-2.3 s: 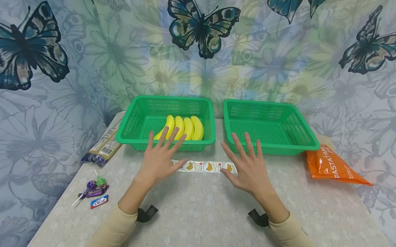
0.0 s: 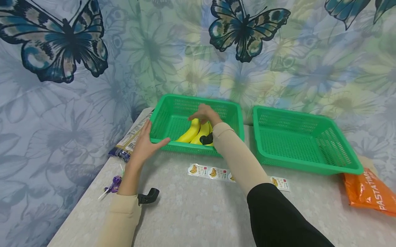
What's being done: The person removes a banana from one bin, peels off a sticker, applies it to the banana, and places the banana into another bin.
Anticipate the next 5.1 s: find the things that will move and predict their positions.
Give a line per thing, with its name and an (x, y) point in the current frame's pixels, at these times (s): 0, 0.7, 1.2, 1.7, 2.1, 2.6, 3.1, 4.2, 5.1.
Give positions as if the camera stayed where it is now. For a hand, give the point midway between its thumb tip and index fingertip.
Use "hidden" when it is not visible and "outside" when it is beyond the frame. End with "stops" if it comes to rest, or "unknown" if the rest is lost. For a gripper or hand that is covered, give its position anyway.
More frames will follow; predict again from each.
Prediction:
yellow banana: (192, 131) (191, 132) (193, 128) (204, 116) (224, 121) (253, 176) (254, 216) (253, 220) (253, 221)
right hand: (189, 114) (185, 124) (187, 120) (200, 108) (221, 112) (243, 162) (246, 201) (244, 207) (245, 203)

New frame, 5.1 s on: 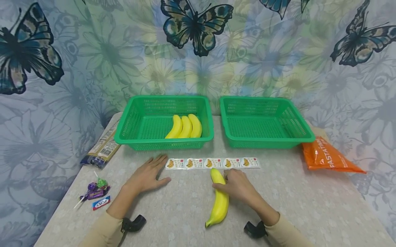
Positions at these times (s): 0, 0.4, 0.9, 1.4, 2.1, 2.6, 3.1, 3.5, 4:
white sticker with banana picture: (176, 163) (176, 163) (176, 163) (176, 163) (173, 165) (176, 166) (196, 163) (201, 165) (210, 169)
right hand: (215, 185) (189, 168) (167, 165) (167, 165) (171, 160) (171, 163) (189, 157) (197, 159) (207, 163)

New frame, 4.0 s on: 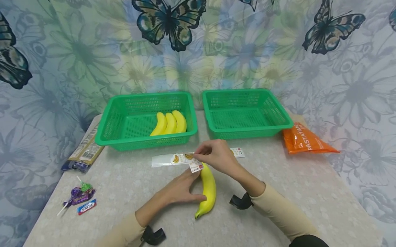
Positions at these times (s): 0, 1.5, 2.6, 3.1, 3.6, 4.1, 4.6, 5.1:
white sticker with banana picture: (194, 163) (209, 181) stops
right hand: (190, 156) (206, 177) stops

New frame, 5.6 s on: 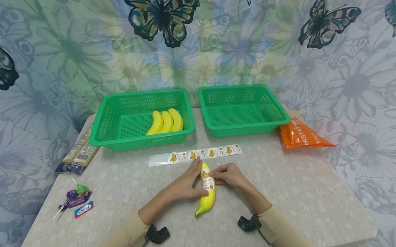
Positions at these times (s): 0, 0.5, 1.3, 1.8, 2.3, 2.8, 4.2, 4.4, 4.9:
yellow banana: (209, 189) (210, 189) (210, 189) (210, 189) (210, 188) (211, 188) (211, 187) (212, 188) (242, 150)
white sticker with banana picture: (208, 180) (208, 180) (208, 180) (208, 180) (208, 179) (209, 178) (210, 179) (210, 180) (240, 144)
right hand: (204, 175) (205, 179) (207, 177) (208, 174) (206, 174) (205, 174) (204, 176) (206, 176) (232, 138)

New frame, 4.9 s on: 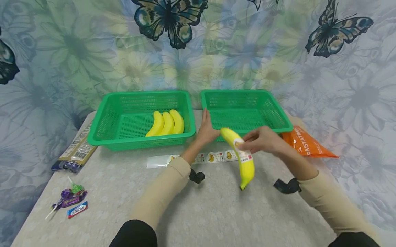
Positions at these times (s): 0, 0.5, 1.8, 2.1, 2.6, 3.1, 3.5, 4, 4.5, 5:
yellow banana: (245, 156) (260, 103) (260, 120) stops
white sticker with banana picture: (243, 150) (258, 98) (259, 118) stops
left hand: (212, 119) (212, 119) (213, 119) (212, 118) (213, 132) (132, 128) (97, 126) stops
right hand: (234, 144) (250, 96) unknown

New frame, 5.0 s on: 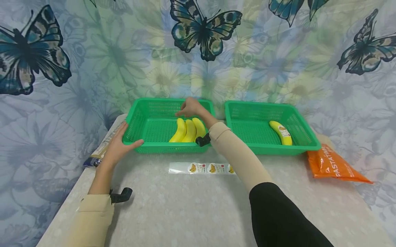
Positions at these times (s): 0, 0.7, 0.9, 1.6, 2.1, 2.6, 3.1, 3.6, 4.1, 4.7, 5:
yellow banana: (181, 131) (181, 131) (178, 133) (179, 132) (181, 121) (193, 126) (218, 174) (232, 198) (234, 201) stops
right hand: (173, 115) (176, 119) (173, 123) (173, 125) (176, 115) (189, 120) (208, 158) (223, 185) stops

